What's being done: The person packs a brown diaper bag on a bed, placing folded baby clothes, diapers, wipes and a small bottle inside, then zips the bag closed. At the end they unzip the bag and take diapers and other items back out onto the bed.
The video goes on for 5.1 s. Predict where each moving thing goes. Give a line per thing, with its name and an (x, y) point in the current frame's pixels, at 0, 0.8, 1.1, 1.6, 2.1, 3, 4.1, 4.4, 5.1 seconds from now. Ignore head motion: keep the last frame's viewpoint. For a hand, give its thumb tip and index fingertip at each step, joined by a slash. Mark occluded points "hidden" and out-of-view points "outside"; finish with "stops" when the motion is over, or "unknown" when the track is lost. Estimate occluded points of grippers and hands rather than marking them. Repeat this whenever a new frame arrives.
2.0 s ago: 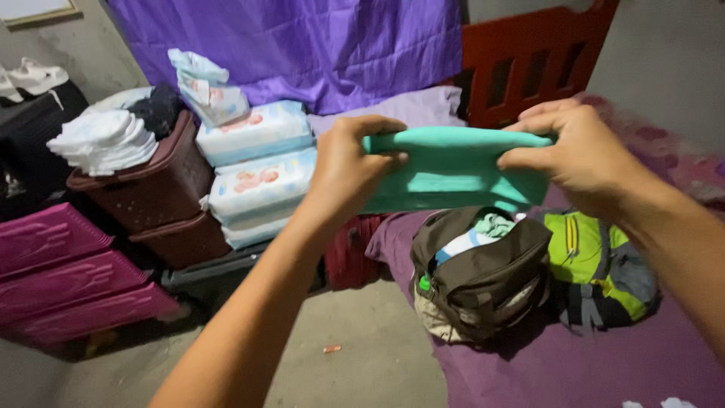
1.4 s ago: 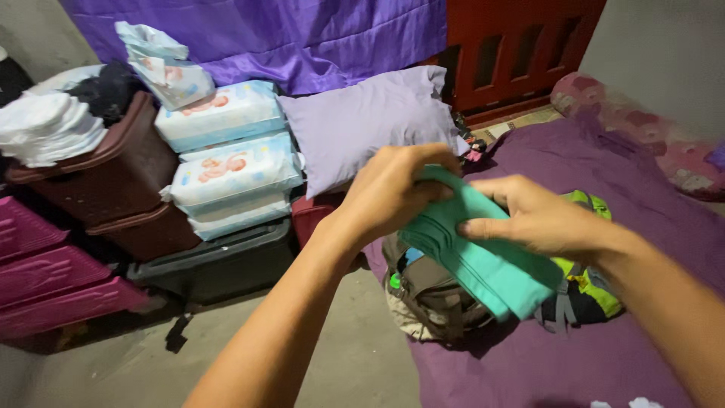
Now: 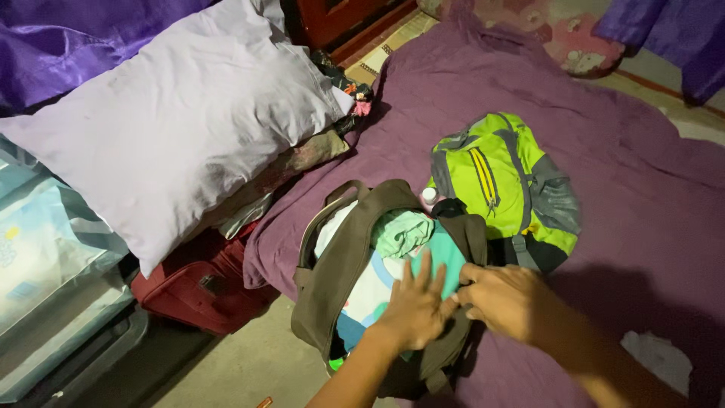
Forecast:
folded teal garment: (439, 258) (444, 278) (435, 301) hidden hidden hidden hidden hidden hidden
white underwear: (657, 358) (657, 358) (657, 358) (657, 358) (657, 358) (718, 337) (664, 342) (629, 338) (638, 308)
white underwear: hidden hidden hidden hidden hidden (722, 381) (722, 381) (722, 381) outside
left hand: (450, 301)/(444, 261) (450, 311)/(451, 288) (410, 346)/(408, 342) (439, 287)/(430, 264) outside/(706, 366) (697, 374)/(670, 332) (679, 331)/(683, 327) (651, 339)/(647, 327) (668, 343)/(654, 299)
right hand: (472, 322)/(462, 305) (461, 339)/(457, 337) (452, 313)/(451, 309) (612, 308)/(596, 283) outside outside outside/(722, 355) (679, 400)/(665, 398) (710, 339)/outside

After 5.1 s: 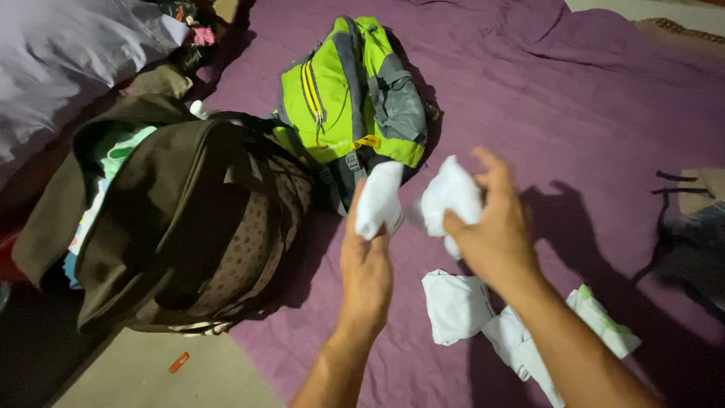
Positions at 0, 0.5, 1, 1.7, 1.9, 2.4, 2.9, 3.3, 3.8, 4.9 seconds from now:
white underwear: (379, 198) (352, 196) (354, 233) (383, 269) (377, 278) (181, 307) hidden hidden hidden hidden
white underwear: (451, 198) (385, 221) (381, 262) (384, 261) (377, 270) (78, 335) hidden hidden hidden hidden
white underwear: (455, 306) (455, 306) (453, 290) (382, 219) (375, 227) (40, 231) hidden hidden hidden hidden
white underwear: (510, 338) (510, 338) (510, 338) (510, 338) (510, 338) (409, 217) hidden hidden hidden hidden
left hand: (385, 230)/(368, 182) (388, 226)/(384, 191) (371, 249)/(371, 235) (373, 220)/(358, 201) (368, 229)/(354, 208) (87, 226)/(98, 172) unknown
right hand: (447, 219)/(481, 154) (450, 234)/(442, 215) (456, 299)/(465, 282) (484, 250)/(470, 217) (514, 320)/(482, 291) (432, 208)/(455, 157) unknown

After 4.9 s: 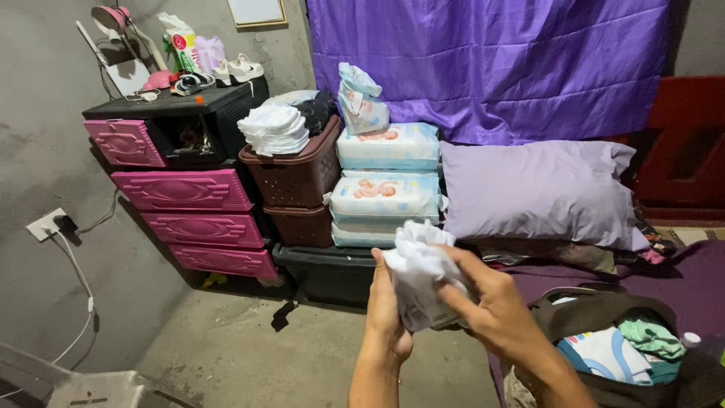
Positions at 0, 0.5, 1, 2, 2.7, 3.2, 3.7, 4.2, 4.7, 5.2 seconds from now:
white underwear: (421, 283) (428, 300) (431, 289) (441, 269) (670, 347) (664, 342) (578, 384) (568, 403) outside hidden
white underwear: (421, 281) (434, 295) (435, 286) (441, 269) (670, 347) (664, 342) (578, 384) (568, 403) outside hidden
white underwear: (423, 275) (440, 289) (438, 281) (441, 267) (670, 347) (664, 342) (578, 384) (568, 403) outside hidden
white underwear: (428, 275) (472, 255) (442, 275) (440, 259) (667, 333) (666, 327) (583, 374) (572, 395) outside hidden
left hand: (372, 253)/(411, 248) (405, 264)/(419, 265) (407, 262)/(413, 263) (412, 249)/(424, 244) (527, 324)/(522, 317) (601, 395)/(596, 394) outside outside outside (581, 397)/(578, 396)
right hand: (443, 294)/(436, 248) (498, 247)/(500, 222) (447, 306)/(452, 245) (464, 314)/(456, 243) (668, 362)/(701, 353) (664, 358)/(690, 341) (593, 396)/(590, 370) (566, 407)/outside outside (640, 407)/(641, 399)

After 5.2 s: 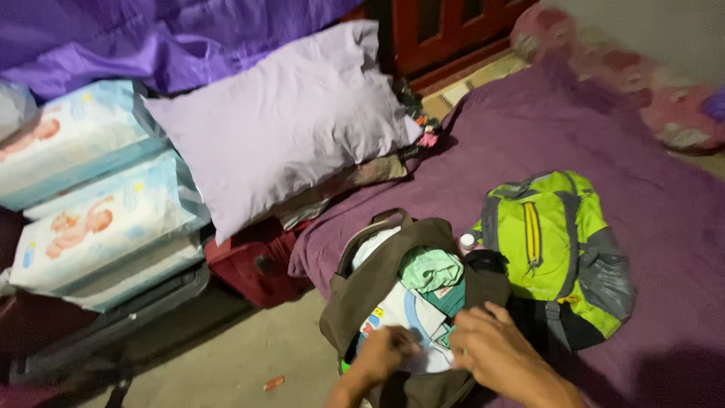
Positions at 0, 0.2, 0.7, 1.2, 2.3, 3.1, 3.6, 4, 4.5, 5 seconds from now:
left hand: (412, 350)/(411, 345) (380, 342)/(374, 340) outside outside outside outside outside outside outside outside
right hand: (455, 361)/(453, 349) (465, 374)/(468, 357) outside outside outside outside outside outside outside outside/(244, 379)

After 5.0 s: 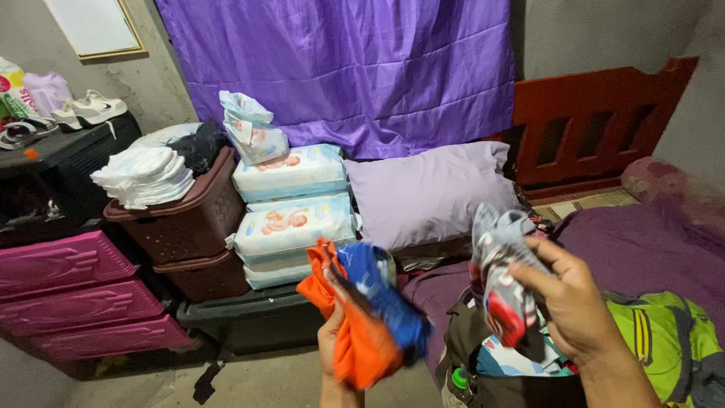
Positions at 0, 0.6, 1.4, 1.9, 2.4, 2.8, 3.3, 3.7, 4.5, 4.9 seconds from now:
orange underwear: (349, 323) (416, 326) (339, 292) (381, 297) (509, 370) (448, 347) (496, 321) (523, 320) (474, 302) (469, 337)
blue star-print underwear: (379, 289) (467, 308) (381, 261) (425, 280) (526, 326) (466, 296) (495, 271) (514, 307) (490, 308) (483, 338)
grey Spider-Man underwear: (504, 278) (513, 353) (493, 312) (508, 313) (461, 293) (498, 290) (552, 291) (540, 294) (493, 272) (496, 311)
left hand: (345, 300)/(364, 284) (405, 289)/(411, 266) (322, 262)/(331, 240) (367, 269)/(379, 261) (470, 381)/(502, 333) (435, 345)/(446, 296) (465, 324)/(482, 294) (477, 324)/(497, 301) (456, 316)/(474, 304) (464, 348)/(473, 336)
right hand: (514, 268)/(506, 247) (495, 292)/(479, 279) (526, 301)/(533, 286) (535, 259)/(546, 256) (475, 282)/(469, 269) (504, 270)/(493, 254) (555, 299)/(544, 274) (562, 313)/(557, 297) (539, 322)/(529, 308) (522, 343)/(517, 328)

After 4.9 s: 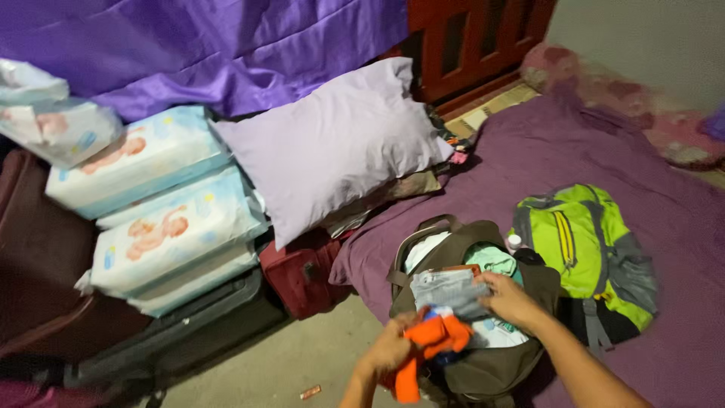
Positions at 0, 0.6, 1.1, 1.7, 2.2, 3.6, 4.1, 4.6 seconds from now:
orange underwear: (428, 343) (415, 282) (383, 260) (369, 234) (359, 236) (361, 317) (345, 323) (356, 313)
blue star-print underwear: (439, 317) (458, 260) (474, 235) (394, 240) (386, 252) (366, 290) (351, 293) (364, 286)
grey Spider-Man underwear: (450, 292) (484, 348) (484, 348) (484, 348) (484, 348) (484, 348) (484, 348) hidden
navy Spider-Man underwear: hidden hidden (481, 295) (424, 262) (420, 271) (464, 237) (472, 217) (455, 296)
left hand: (422, 336)/(428, 317) (390, 258)/(409, 244) (345, 249)/(358, 228) (395, 239)/(390, 213) (356, 251)/(393, 217) (346, 289)/(349, 276) (327, 292)/(332, 276) (344, 285)/(351, 273)
right hand: (480, 305)/(470, 288) (452, 250)/(445, 218) (488, 210)/(476, 208) (420, 298)/(410, 232) (415, 276)/(416, 255) (475, 189)/(479, 177) (465, 187)/(464, 173) (459, 352)/(452, 333)

